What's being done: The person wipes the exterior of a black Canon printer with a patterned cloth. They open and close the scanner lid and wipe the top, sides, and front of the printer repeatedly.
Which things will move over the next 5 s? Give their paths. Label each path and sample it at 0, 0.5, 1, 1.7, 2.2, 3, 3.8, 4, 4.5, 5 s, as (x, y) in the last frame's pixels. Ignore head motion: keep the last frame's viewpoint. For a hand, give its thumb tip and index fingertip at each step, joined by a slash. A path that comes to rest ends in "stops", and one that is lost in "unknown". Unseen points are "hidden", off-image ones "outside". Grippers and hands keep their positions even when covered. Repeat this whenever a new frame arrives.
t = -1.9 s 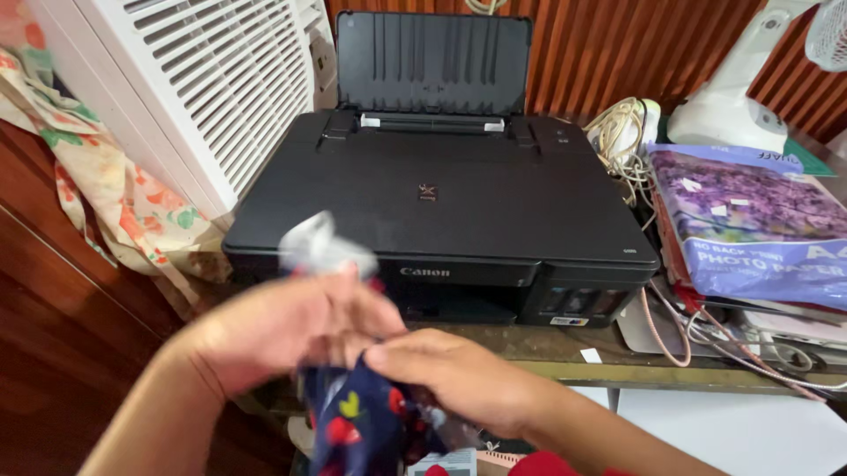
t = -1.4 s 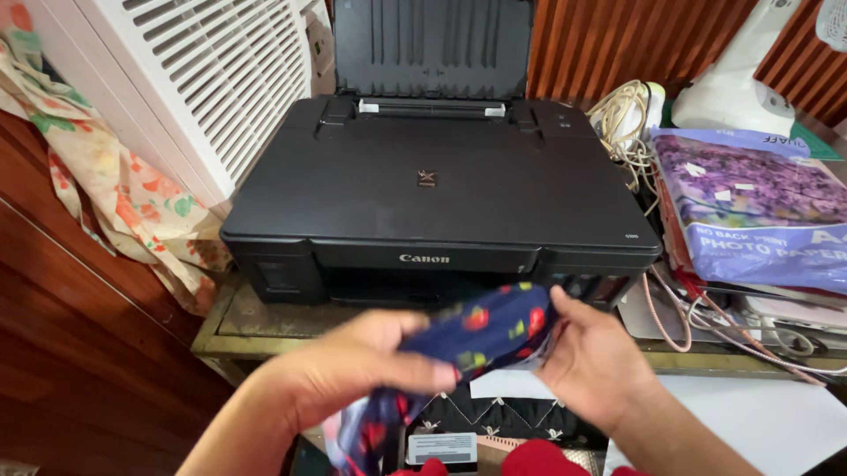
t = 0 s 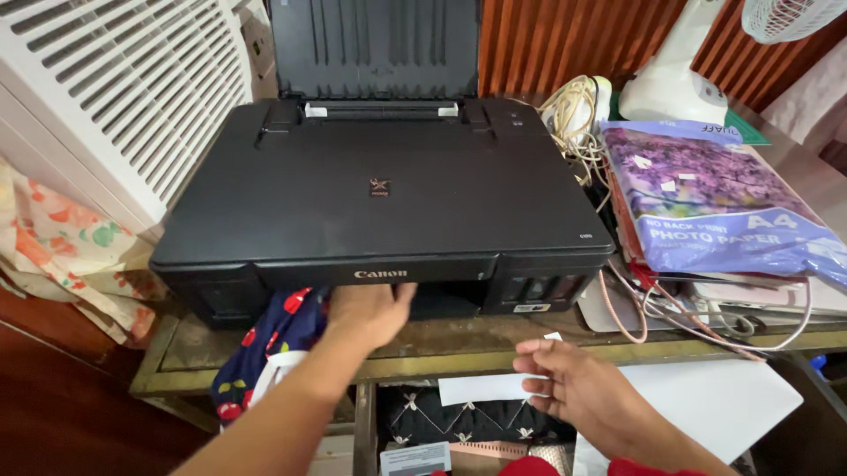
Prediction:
navy cherry-print cloth: (275, 341) (274, 346) (361, 341) (523, 338) (538, 333) (435, 371) (412, 370) (402, 379) (416, 403) (421, 374)
left hand: (411, 276)/(390, 259) (415, 305)/(382, 292) (510, 370)/(506, 336) (475, 293)/(461, 289) (489, 296)/(477, 297) (370, 299)/(368, 291) (389, 263)/(384, 251) (367, 287)/(365, 274) (425, 336)/(418, 342) (427, 270)/(449, 254)
right hand: (542, 350)/(523, 354) (535, 359)/(516, 366) (523, 362)/(516, 347) (546, 258)/(587, 245) (578, 255)/(601, 241) (536, 287)/(550, 265) (602, 281)/(611, 267) (598, 283)/(604, 269) (612, 289)/(624, 293) (487, 298)/(492, 294)

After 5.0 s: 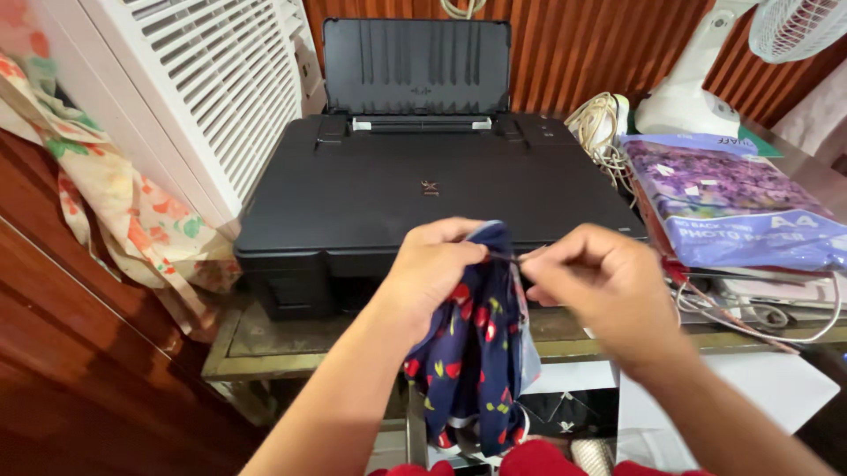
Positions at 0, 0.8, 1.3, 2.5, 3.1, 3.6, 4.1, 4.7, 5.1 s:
navy cherry-print cloth: (474, 344) (453, 372) (442, 360) (423, 360) (398, 366) (411, 378) (356, 341) (389, 343) (456, 361)
thin metal hand tool: (516, 259) hidden hidden hidden hidden hidden hidden (518, 325) (530, 323)
left hand: (478, 251)/(497, 236) (435, 319)/(452, 318) (414, 317)/(431, 317) (385, 330)/(396, 331) (346, 332)/(358, 333) (366, 338)/(372, 338) (283, 259)/(266, 259) (370, 255)/(354, 244) (484, 253)/(482, 242)
right hand: (537, 269)/(540, 267) (503, 281)/(510, 297) (492, 259)/(492, 277) (453, 260)/(455, 277) (396, 264)/(400, 277) (390, 264)/(398, 282) (406, 322)/(425, 352) (517, 318)/(532, 348) (527, 317)/(540, 346)

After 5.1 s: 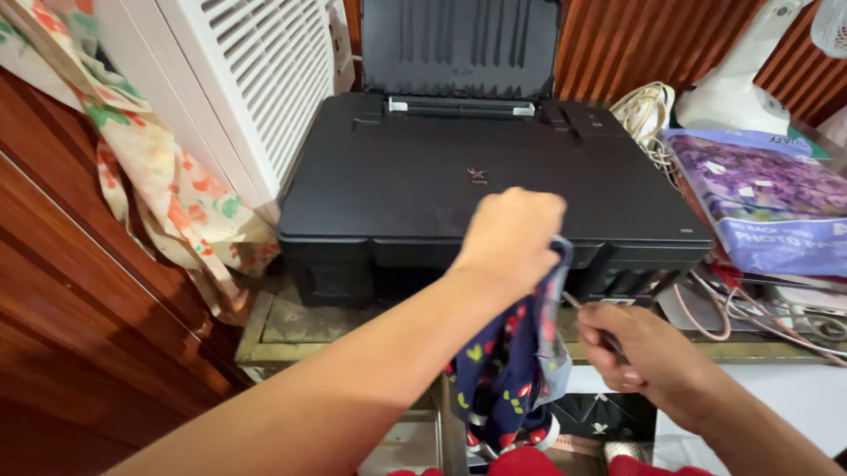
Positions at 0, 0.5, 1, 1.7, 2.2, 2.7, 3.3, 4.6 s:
navy cherry-print cloth: (513, 357) (445, 336) (507, 375) (495, 355) (501, 359) (567, 355) (465, 351) (408, 263)
thin metal hand tool: (593, 321) (607, 354) hidden hidden hidden hidden hidden hidden
left hand: (547, 245)/(547, 234) (354, 235)/(341, 223) (505, 267)/(505, 257) (461, 275)/(471, 245) (454, 293)/(454, 277) (568, 315)/(559, 302) (337, 285)/(360, 278) (404, 154)/(344, 131)
right hand: (589, 314)/(604, 346) (615, 357)/(630, 392) (508, 305)/(500, 327) (484, 258)/(491, 277) (482, 264)/(484, 281) (586, 263)/(588, 269) (411, 268)/(391, 266) (679, 278)/(687, 257)

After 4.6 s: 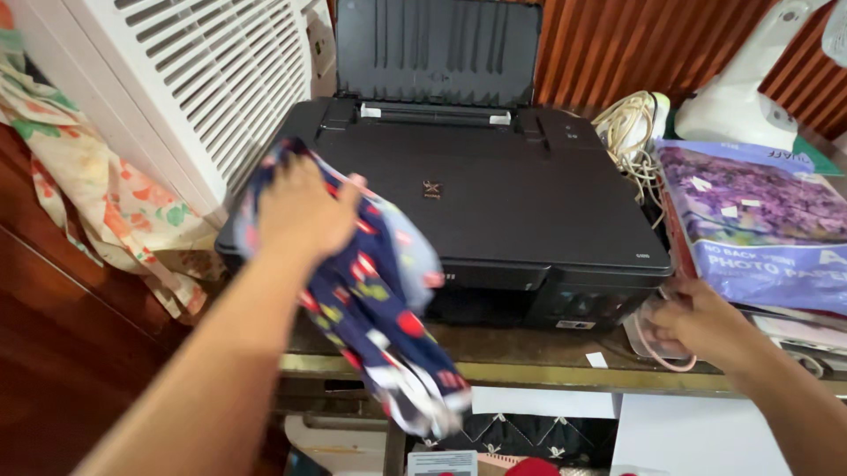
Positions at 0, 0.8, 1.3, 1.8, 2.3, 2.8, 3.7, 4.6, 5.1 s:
navy cherry-print cloth: (364, 284) (441, 238) (436, 262) (427, 246) (400, 244) (440, 242) (494, 233) (469, 218) (427, 213)
left hand: (361, 176)/(305, 151) (501, 158)/(463, 146) (521, 213)/(510, 195) (486, 170)/(459, 147) (419, 153)/(375, 157) (478, 166)/(431, 157) (528, 150)/(499, 125) (484, 133)/(442, 126) (429, 140)/(401, 132)
right hand: (654, 312)/(667, 289) (602, 198)/(610, 186) (595, 202)/(602, 190) (593, 208)/(601, 196) (601, 212)/(604, 201) (600, 204)/(620, 180) (596, 211)/(610, 187) (596, 211)/(611, 192) (662, 204)/(670, 181)

